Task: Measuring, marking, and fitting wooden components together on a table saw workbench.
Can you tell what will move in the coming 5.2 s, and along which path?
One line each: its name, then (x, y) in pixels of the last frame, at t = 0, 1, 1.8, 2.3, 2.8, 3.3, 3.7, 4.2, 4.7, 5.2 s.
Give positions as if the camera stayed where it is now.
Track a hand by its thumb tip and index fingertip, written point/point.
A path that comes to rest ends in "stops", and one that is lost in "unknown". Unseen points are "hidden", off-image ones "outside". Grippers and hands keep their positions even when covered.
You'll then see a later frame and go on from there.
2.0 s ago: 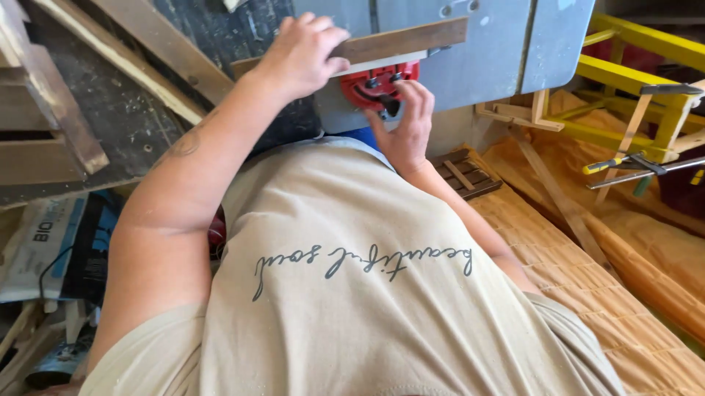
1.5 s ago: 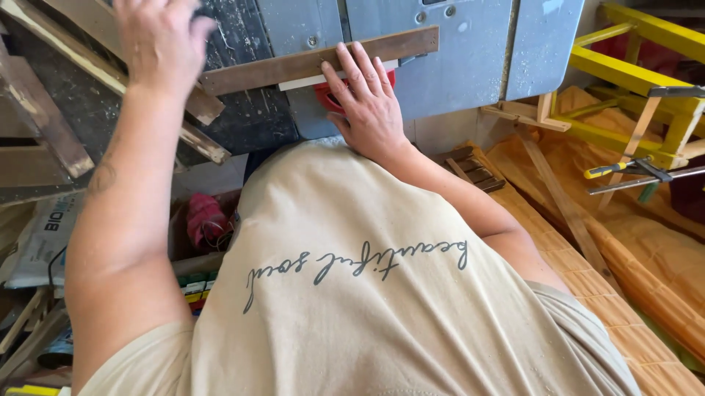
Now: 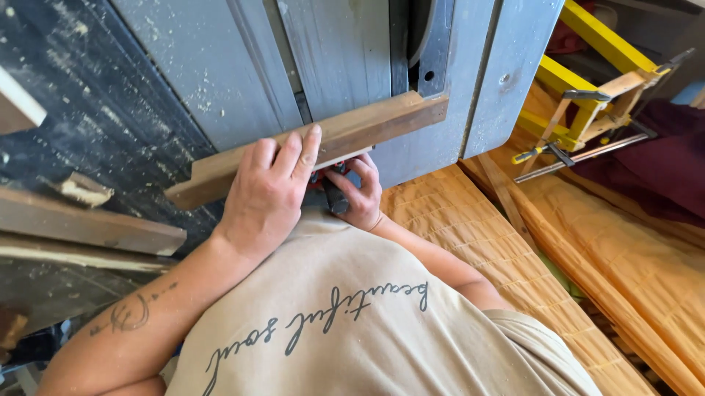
notched brown wooden board: (311, 148) (289, 113) (286, 107) (286, 104) (283, 103) (281, 101) (279, 99) (277, 97) (275, 94) (273, 92)
red miter gauge with metal fence: (331, 179) (332, 159) (330, 158) (333, 158) (332, 156) (332, 155) (331, 153) (329, 149) (332, 149) (338, 153)
left hand: (293, 165)/(317, 128) (287, 125)/(312, 92) (287, 117)/(311, 82) (289, 116)/(311, 81) (288, 113)/(311, 77) (289, 111)/(310, 74) (288, 108)/(309, 72) (286, 104)/(308, 68) stops
right hand: (321, 184)/(325, 174) (313, 165)/(324, 158) (311, 164)/(322, 157) (315, 165)/(323, 155) (312, 166)/(323, 153) (313, 162)/(323, 151) (313, 159)/(322, 150) (312, 151)/(321, 148) (319, 139)/(326, 146) (329, 141)/(329, 145)

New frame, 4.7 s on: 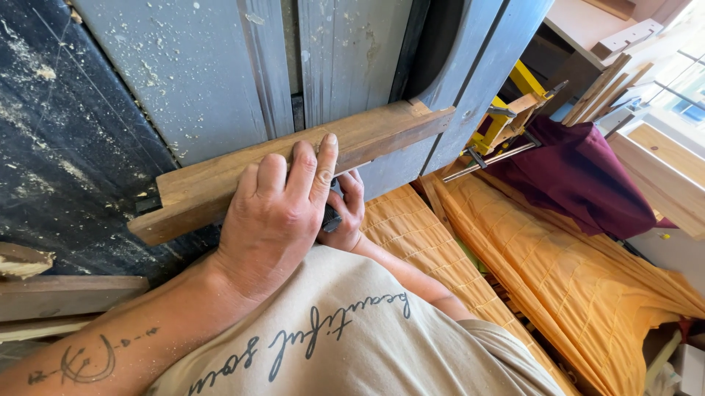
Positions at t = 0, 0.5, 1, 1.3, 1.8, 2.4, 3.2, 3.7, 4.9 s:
notched brown wooden board: (296, 164) (295, 162) (294, 160) (293, 158) (291, 157) (290, 156) (289, 155) (287, 153) (285, 150)
left hand: (307, 171)/(331, 138) (312, 171)/(332, 135) (313, 167)/(332, 133) (313, 166)/(332, 132) (314, 165)/(332, 130) (312, 162)/(331, 130) (313, 159)/(330, 127) (315, 160)/(331, 125) (316, 152)/(331, 121)
right hand: (315, 186)/(320, 192) (319, 184)/(319, 187) (318, 180)/(319, 184) (319, 180)/(319, 187) (319, 178)/(318, 181) (320, 178)/(319, 183) (322, 177)/(319, 177) (324, 173)/(320, 172) (324, 170)/(324, 160)

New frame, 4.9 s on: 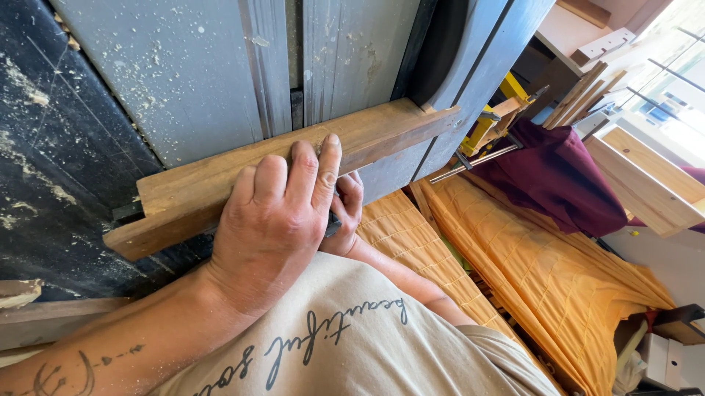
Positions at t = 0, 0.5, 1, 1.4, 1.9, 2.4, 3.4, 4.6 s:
notched brown wooden board: (289, 168) (289, 166) (323, 174) (323, 165) (323, 162) (313, 145) (312, 152) (314, 157)
red miter gauge with metal fence: (334, 206) (334, 207) (316, 183) (316, 197) (311, 197) (306, 191) (300, 189) (300, 188)
left hand: (320, 171)/(335, 138) (319, 168)/(337, 135) (299, 189)/(335, 150) (285, 187)/(331, 158) (281, 194)/(323, 160) (269, 182)/(307, 142) (271, 185)/(312, 147) (275, 189)/(313, 150)
right hand: (320, 180)/(321, 170) (319, 178)/(318, 175) (315, 203)/(308, 186) (323, 217)/(320, 209) (306, 205)/(313, 202) (297, 202)/(306, 196) (295, 199)/(304, 195) (289, 203)/(305, 196)

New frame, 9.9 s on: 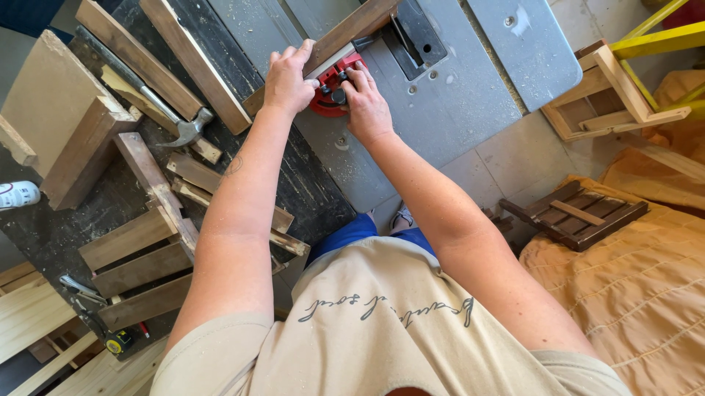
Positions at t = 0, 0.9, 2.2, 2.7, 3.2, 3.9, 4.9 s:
notched brown wooden board: (323, 49) (321, 48) (316, 42) (310, 36) (305, 32) (298, 21) outside
red miter gauge with metal fence: (336, 84) (334, 82) (329, 77) (326, 71) (322, 66) (317, 56) (297, 24)
left hand: (314, 80)/(311, 41) (313, 78)/(310, 37) (309, 72)/(305, 31) (304, 66)/(300, 23) (302, 61)/(297, 18) (296, 50)/(291, 7) (273, 17)/outside
right hand: (348, 114)/(342, 87) (345, 110)/(340, 85) (342, 105)/(336, 80) (337, 100)/(333, 73) (333, 94)/(330, 69) (329, 84)/(323, 57) (309, 51)/(304, 24)

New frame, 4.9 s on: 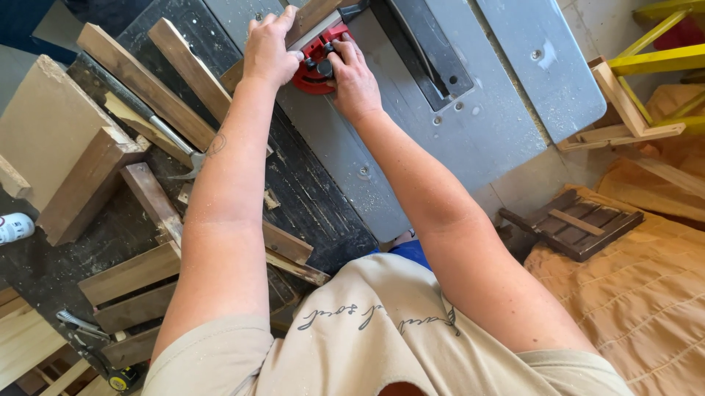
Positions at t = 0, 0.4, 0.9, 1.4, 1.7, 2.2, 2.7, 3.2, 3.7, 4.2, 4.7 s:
notched brown wooden board: (300, 22) (286, 9) outside (210, 38) (265, 83) (328, 203) (317, 255) (307, 247) (289, 258) (239, 307) (245, 311)
red miter gauge with metal fence: (321, 58) (307, 40) (287, 18) (311, 57) (353, 122) (411, 207) (423, 231) (422, 235) (469, 299) (290, 267) outside
left hand: (296, 51)/(294, 7) (290, 35)/outside outside (212, 22)/outside (248, 119)/(248, 101) (307, 253)/(309, 232) (309, 304)/(309, 281) (292, 297)/(291, 276) (280, 307)/(280, 284) (243, 349)/(269, 330) (242, 342)/(266, 353)
right hand: (332, 85)/(328, 58) (323, 70)/(319, 43) (320, 44)/(310, 15) (333, 77)/(337, 64) (369, 134)/(372, 128) (415, 203)/(422, 196) (431, 218)/(436, 212) (431, 223)/(439, 219) (472, 287)/(483, 284) (325, 234)/(324, 233) (220, 326)/(214, 268)

